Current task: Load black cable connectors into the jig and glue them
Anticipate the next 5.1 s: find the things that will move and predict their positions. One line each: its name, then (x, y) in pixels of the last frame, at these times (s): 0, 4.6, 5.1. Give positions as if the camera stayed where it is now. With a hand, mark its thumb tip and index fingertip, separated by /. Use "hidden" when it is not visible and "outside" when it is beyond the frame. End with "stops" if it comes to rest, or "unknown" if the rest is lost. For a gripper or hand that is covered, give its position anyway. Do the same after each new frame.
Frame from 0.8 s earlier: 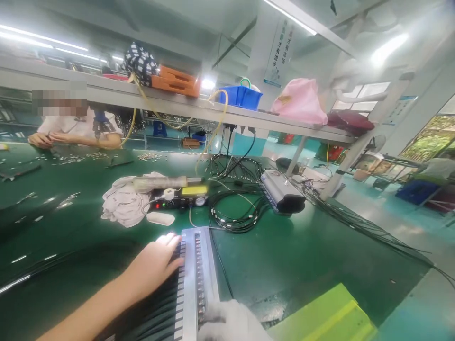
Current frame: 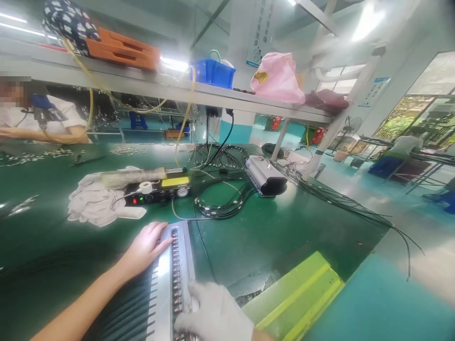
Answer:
glue dispenser syringe with hose: (168, 172) (261, 204) (240, 220)
beige tube sleeve: (132, 176) (150, 161) (153, 174)
left hand: (171, 238)/(168, 227) (146, 171)/(140, 166) (131, 174)/(127, 176)
right hand: outside/(178, 321) (272, 191)/(249, 193) (253, 206)/(234, 219)

